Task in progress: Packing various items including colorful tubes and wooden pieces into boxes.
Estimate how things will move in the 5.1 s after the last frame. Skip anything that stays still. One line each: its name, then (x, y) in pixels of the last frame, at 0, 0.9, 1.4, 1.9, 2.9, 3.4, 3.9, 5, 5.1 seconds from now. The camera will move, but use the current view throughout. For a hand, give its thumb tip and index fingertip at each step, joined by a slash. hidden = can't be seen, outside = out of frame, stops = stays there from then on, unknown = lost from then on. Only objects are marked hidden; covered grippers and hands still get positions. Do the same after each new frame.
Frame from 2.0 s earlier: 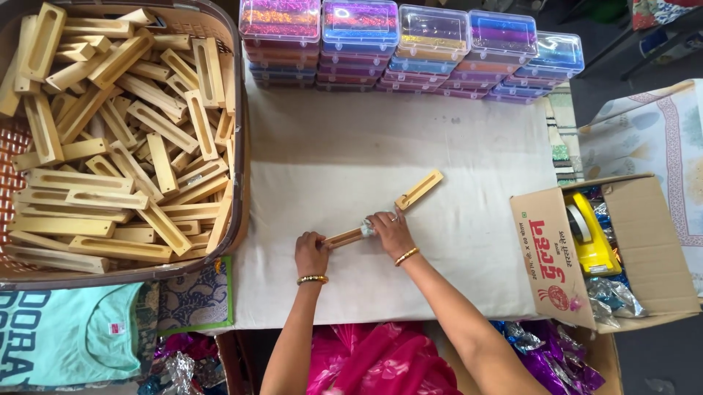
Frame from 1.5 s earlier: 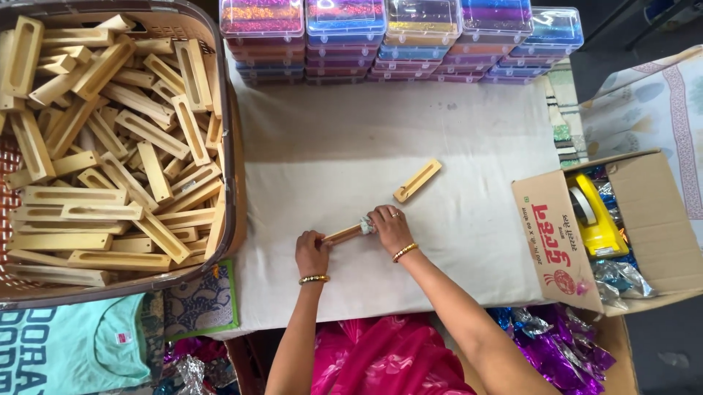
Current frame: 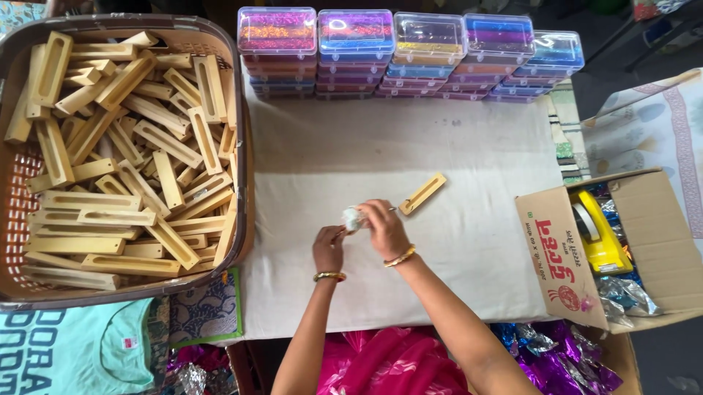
slotted wooden piece: (344, 230) (327, 231) (318, 232) stops
slotted wooden piece with end holes: (423, 193) (423, 193) (423, 193) (422, 190) (396, 220) (379, 217) (363, 231) (388, 228) (387, 229)
crumpled light blue patterned cloth: (353, 218) (370, 223) (395, 222) (429, 240) (421, 208) (391, 216) (383, 233) (456, 199) (448, 202)
left hand: (338, 233)/(338, 226) (303, 237)/(305, 232) (358, 235)/(359, 224) (406, 208)/(409, 202) (380, 232)/(379, 223) (379, 219)/(377, 201) (355, 229)/(355, 224) (370, 244)/(368, 243) (369, 245)/(367, 243)
right hand: (368, 220)/(359, 207) (380, 225)/(377, 217) (409, 230)/(398, 220) (439, 244)/(427, 228) (428, 214)/(418, 200) (390, 216)/(386, 202) (391, 234)/(384, 221) (458, 209)/(456, 193) (453, 215)/(452, 188)

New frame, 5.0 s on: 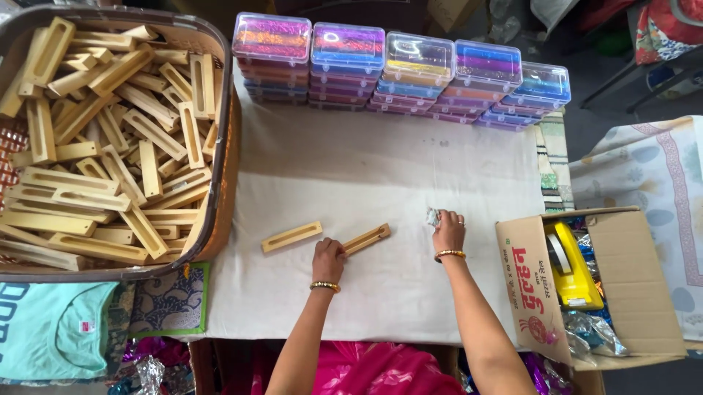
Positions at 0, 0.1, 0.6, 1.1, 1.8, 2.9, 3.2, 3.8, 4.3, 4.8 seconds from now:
slotted wooden piece: (291, 236) (291, 236) (291, 237) (331, 242) (339, 249) (339, 232) hidden hidden hidden hidden
slotted wooden piece with end holes: (365, 239) (363, 240) (362, 237) (347, 233) (337, 239) (338, 225) (336, 225) (336, 222) (332, 213) (315, 189)
left hand: (343, 253)/(341, 251) (342, 254)/(340, 252) (275, 257)/(264, 238) (318, 250)/(314, 228) (317, 249)/(316, 235) (313, 228)/(313, 224) (313, 226)/(311, 223) (316, 231)/(316, 218) (313, 223)/(312, 210) (295, 198)/(295, 186)
right hand: (436, 227)/(435, 212) (429, 232)/(430, 205) (380, 238)/(369, 229) (356, 244)/(358, 225) (361, 245)/(352, 228) (363, 220)/(359, 212) (362, 229)/(354, 213) (361, 224)/(353, 209) (356, 214)/(348, 200) (339, 191)/(334, 176)

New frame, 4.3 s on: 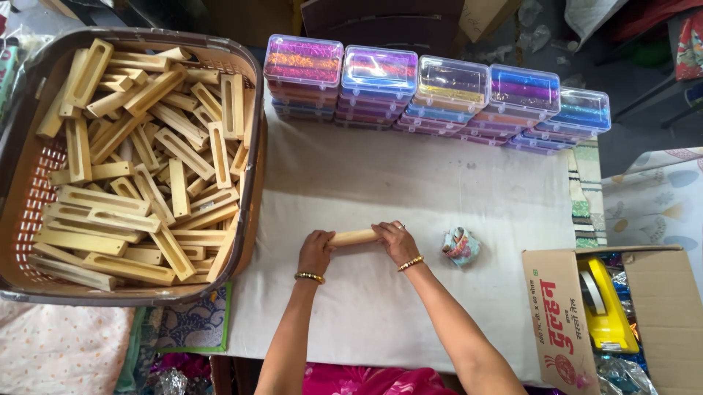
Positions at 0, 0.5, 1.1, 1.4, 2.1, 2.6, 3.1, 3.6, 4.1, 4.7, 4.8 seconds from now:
slotted wooden piece with end holes: (354, 237) (337, 211) stops
purple and silver foil wrapper: hidden hidden hidden hidden hidden hidden (185, 363) (175, 365) (175, 362) (312, 320) (328, 306)
red and silver foil wrapper: hidden hidden hidden hidden hidden hidden hidden hidden hidden (255, 359) (270, 351)
left hand: (334, 246)/(333, 233) (317, 219)/(317, 207) (322, 256)/(322, 228) (345, 336)/(365, 325) (327, 347)/(330, 348) (335, 340)/(337, 327) (229, 378)/(230, 370) (191, 373)/(181, 354) (194, 359)/(176, 352) (300, 337)/(290, 334) (321, 324)/(311, 320)
right hand: (378, 239)/(371, 224) (362, 214)/(357, 199) (383, 251)/(383, 225) (396, 301)/(389, 284) (507, 331)/(498, 323) (658, 357)/(649, 344) (456, 305)/(444, 299) (417, 307)/(407, 306) (394, 312)/(385, 312) (330, 332)/(323, 293) (332, 321)/(330, 283)

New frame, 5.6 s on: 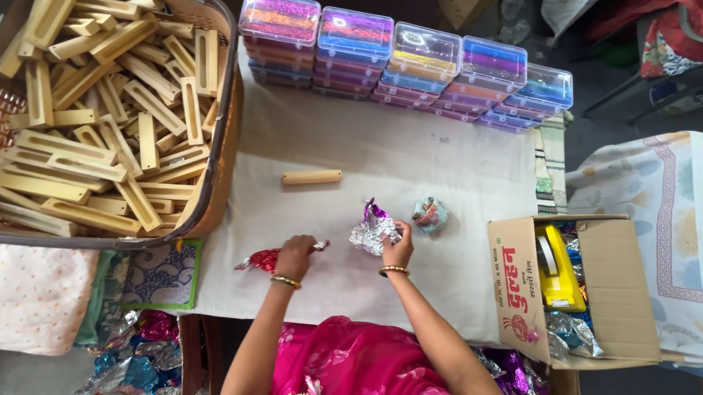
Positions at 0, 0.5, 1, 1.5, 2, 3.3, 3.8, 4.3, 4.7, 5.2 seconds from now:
purple and silver foil wrapper: (375, 229) (376, 230) (364, 223) (362, 225) (361, 221) (364, 223) (369, 224) (371, 229) (352, 237) (353, 237)
red and silver foil wrapper: (270, 259) (309, 254) (309, 254) (279, 258) (189, 295) (193, 302) (174, 295) (204, 291) stops
left hand: (311, 248)/(316, 245) (368, 263)/(365, 255) (353, 244)/(353, 235) (337, 254)/(335, 222) (167, 303)/(133, 286) (150, 306)/(154, 299) (166, 295)/(157, 291) (149, 335)/(119, 338) (328, 245)/(341, 233) (346, 269)/(352, 217)
right hand: (381, 236)/(394, 222) (368, 245)/(363, 236) (374, 250)/(354, 219) (377, 263)/(364, 209) (373, 257)/(360, 202) (378, 255)/(365, 203) (378, 255)/(368, 205) (374, 263)/(375, 214) (356, 269)/(356, 222) (370, 245)/(355, 218)

